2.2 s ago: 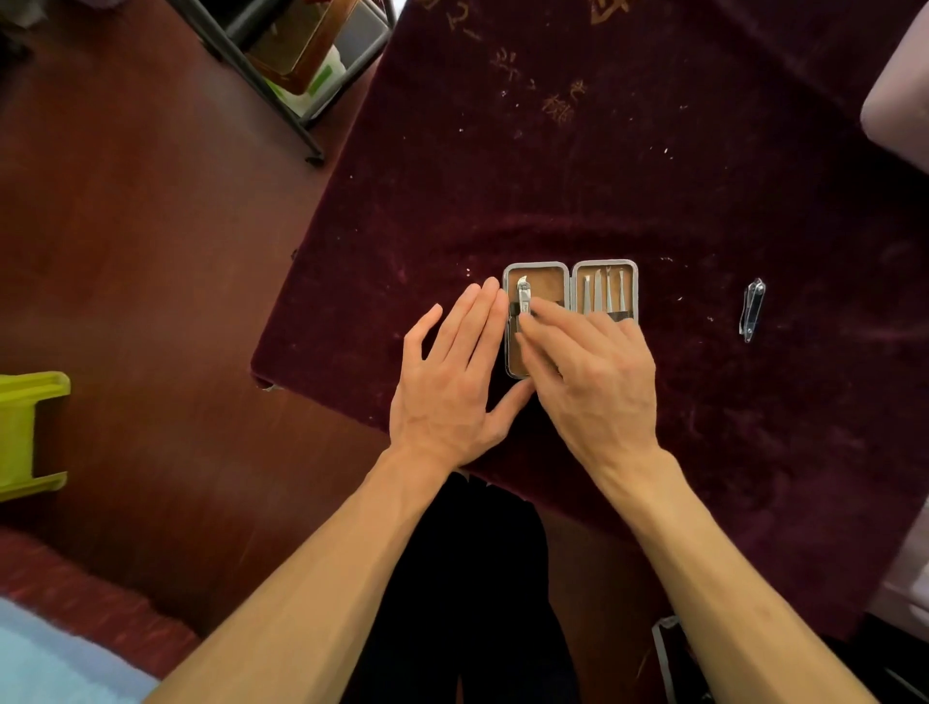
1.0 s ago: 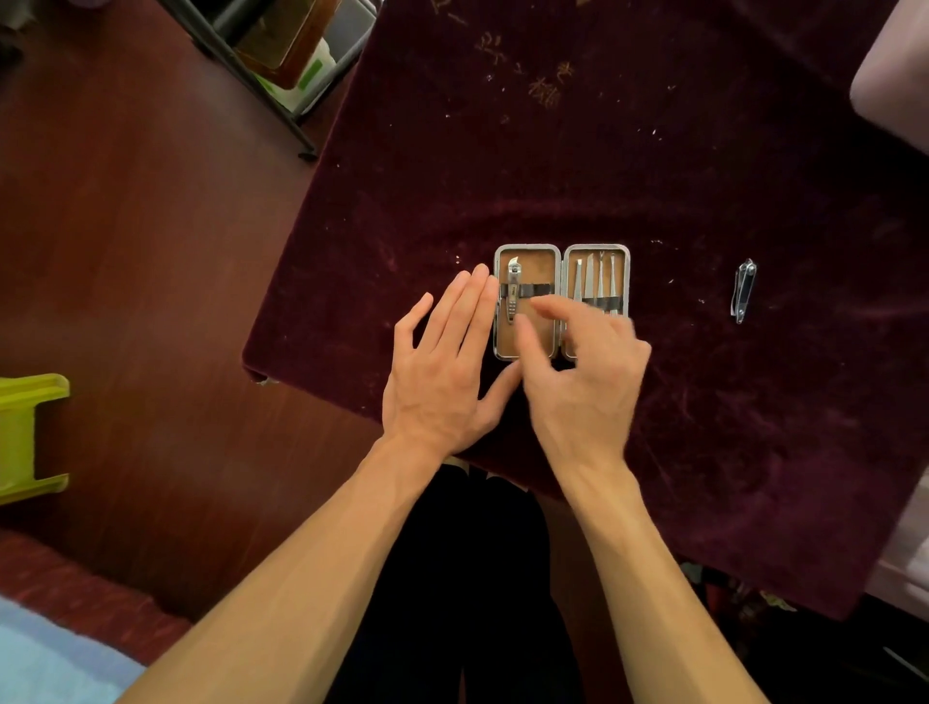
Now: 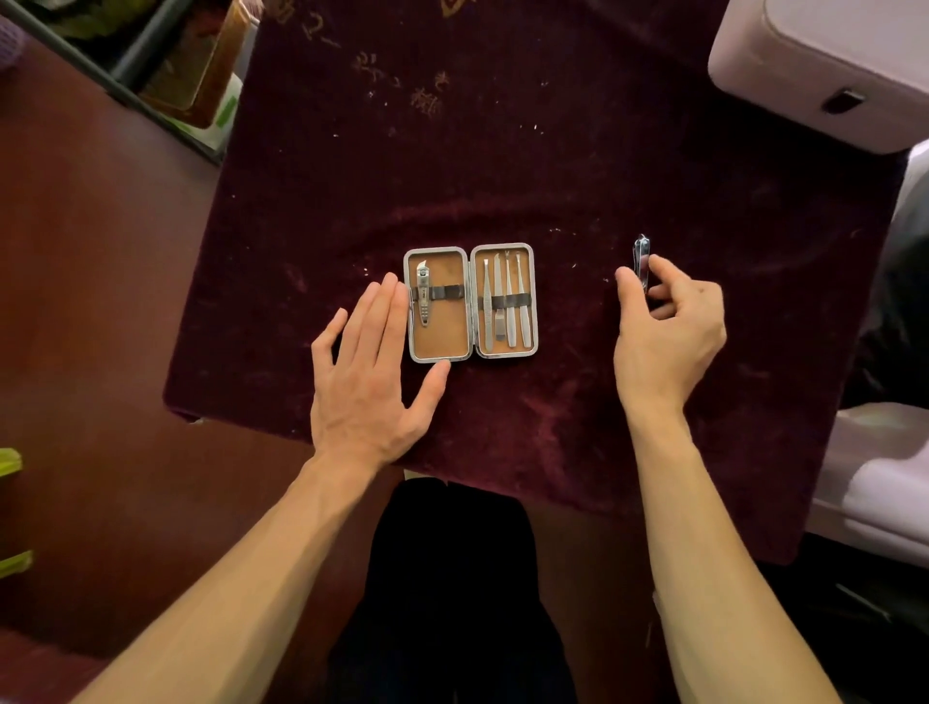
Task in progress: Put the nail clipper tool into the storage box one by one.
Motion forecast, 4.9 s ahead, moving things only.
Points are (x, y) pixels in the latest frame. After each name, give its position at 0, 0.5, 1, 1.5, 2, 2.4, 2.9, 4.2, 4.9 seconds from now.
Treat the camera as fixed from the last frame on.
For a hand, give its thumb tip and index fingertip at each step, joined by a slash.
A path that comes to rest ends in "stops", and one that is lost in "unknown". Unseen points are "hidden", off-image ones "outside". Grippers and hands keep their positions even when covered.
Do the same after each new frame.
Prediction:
large silver nail clipper: (642, 263) (641, 258) (507, 326) (456, 355) (457, 299) (459, 290) (459, 243) (453, 289) (454, 289)
left hand: (434, 358)/(389, 287) (442, 361)/(396, 285) (492, 362)/(513, 349) (449, 376)/(472, 395) (452, 331)/(476, 325) (450, 326)/(453, 306) (468, 354)/(432, 288) (465, 354)/(450, 293) (462, 350)/(448, 308)
right hand: (627, 271)/(648, 257) (648, 265)/(645, 270) (512, 346)/(500, 339) (480, 357)/(474, 340) (472, 239)/(468, 233) (465, 240)/(455, 220) (465, 192)/(455, 179) (449, 247)/(441, 244) (460, 325)/(456, 303)

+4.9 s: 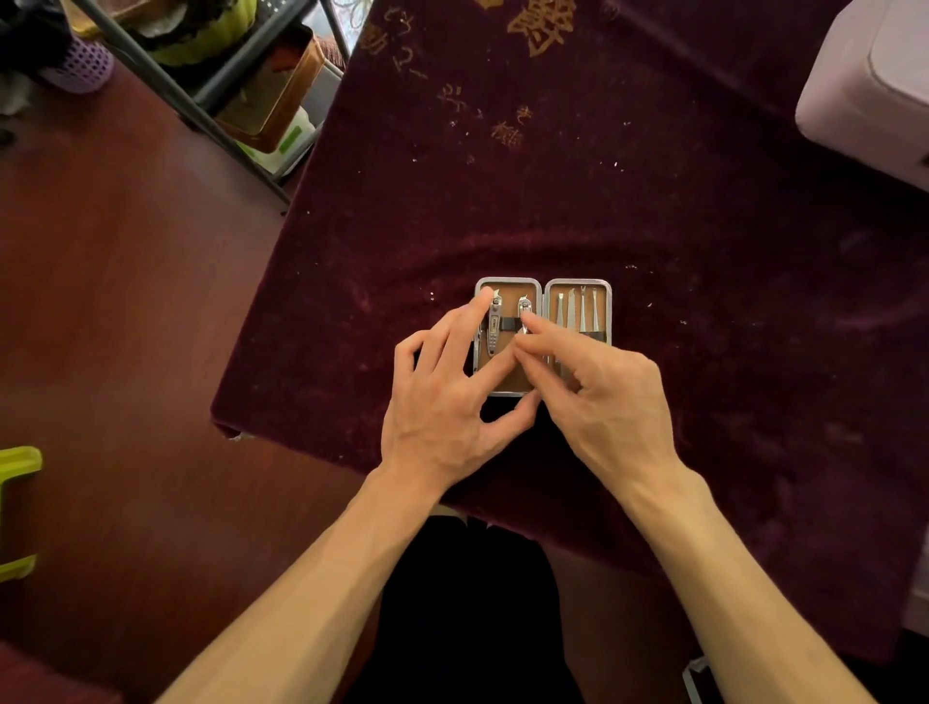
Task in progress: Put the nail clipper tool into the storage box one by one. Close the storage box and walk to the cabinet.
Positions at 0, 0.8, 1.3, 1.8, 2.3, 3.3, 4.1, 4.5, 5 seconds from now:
brown manicure case: (543, 335) (543, 335) (543, 335) (543, 335) (548, 338) (562, 340) (563, 361) stops
left hand: (529, 385)/(514, 339) (524, 385)/(510, 337) (514, 387)/(509, 343) (524, 393)/(512, 339) (485, 329)/(478, 301) (526, 329)/(517, 332) (536, 383)/(544, 327) stops
right hand: (530, 358)/(527, 334) (522, 375)/(520, 338) (510, 380)/(513, 339) (544, 379)/(551, 335) (633, 367)/(627, 344) (560, 397)/(590, 342) (582, 389)/(579, 340) (582, 387)/(580, 339) (583, 381)/(579, 339)

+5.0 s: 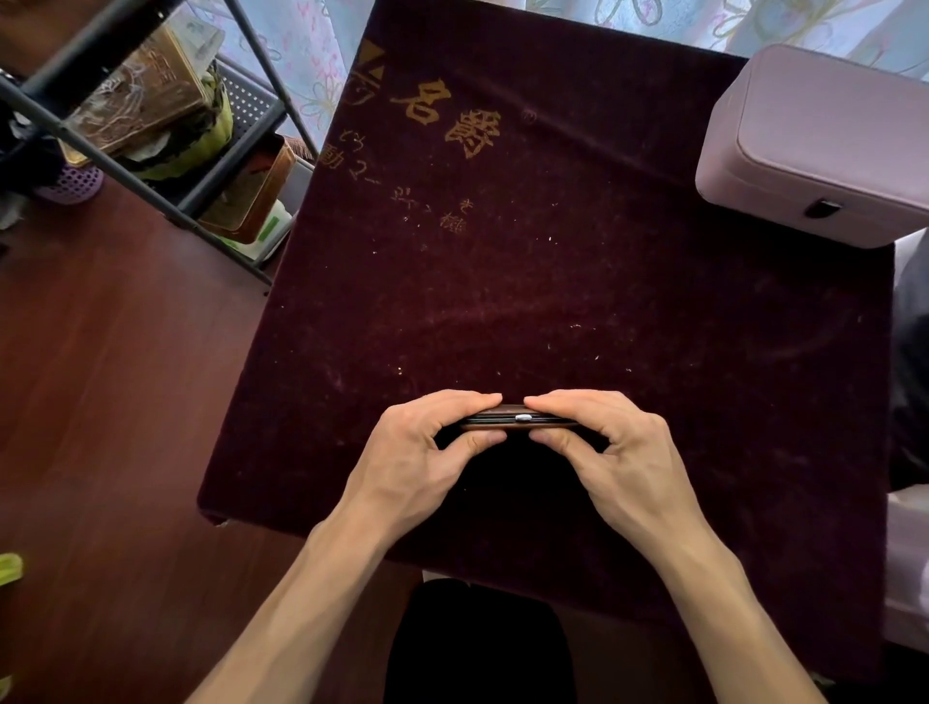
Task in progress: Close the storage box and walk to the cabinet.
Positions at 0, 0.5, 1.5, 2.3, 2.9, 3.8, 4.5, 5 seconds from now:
brown manicure case: (517, 417) (489, 417) hidden hidden hidden hidden outside outside
left hand: (499, 438)/(500, 395) (489, 430)/(486, 397) outside outside unknown
right hand: (539, 436)/(530, 399) (499, 431)/(503, 407) unknown

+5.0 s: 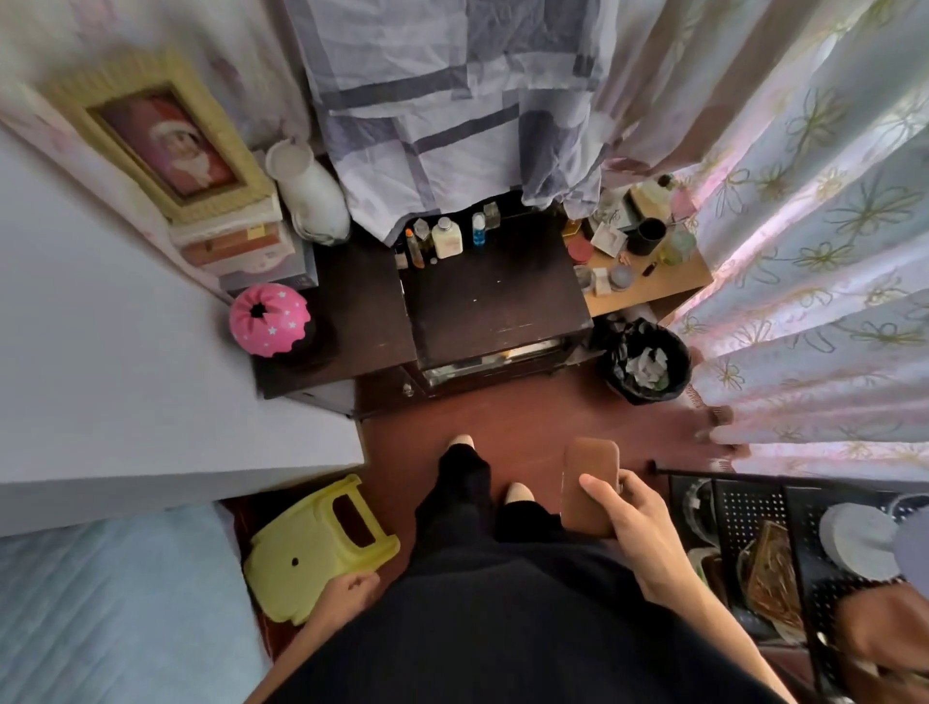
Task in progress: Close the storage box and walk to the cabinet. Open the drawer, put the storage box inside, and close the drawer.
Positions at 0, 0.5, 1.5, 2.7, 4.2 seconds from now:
brown manicure case: (591, 486) (558, 406) (529, 394) (544, 408) (507, 397)
dark wooden drawer: (498, 373) (498, 374) (498, 376) (504, 394) (504, 397)
left hand: (373, 585)/(380, 596) (452, 415)/(459, 418) (491, 387)/(493, 382) (489, 413)/(494, 410) (476, 422)/(478, 418)
right hand: (582, 479)/(581, 481) (552, 396)/(552, 403) (528, 393)/(525, 393) (546, 405)/(546, 397) (514, 391)/(512, 383)

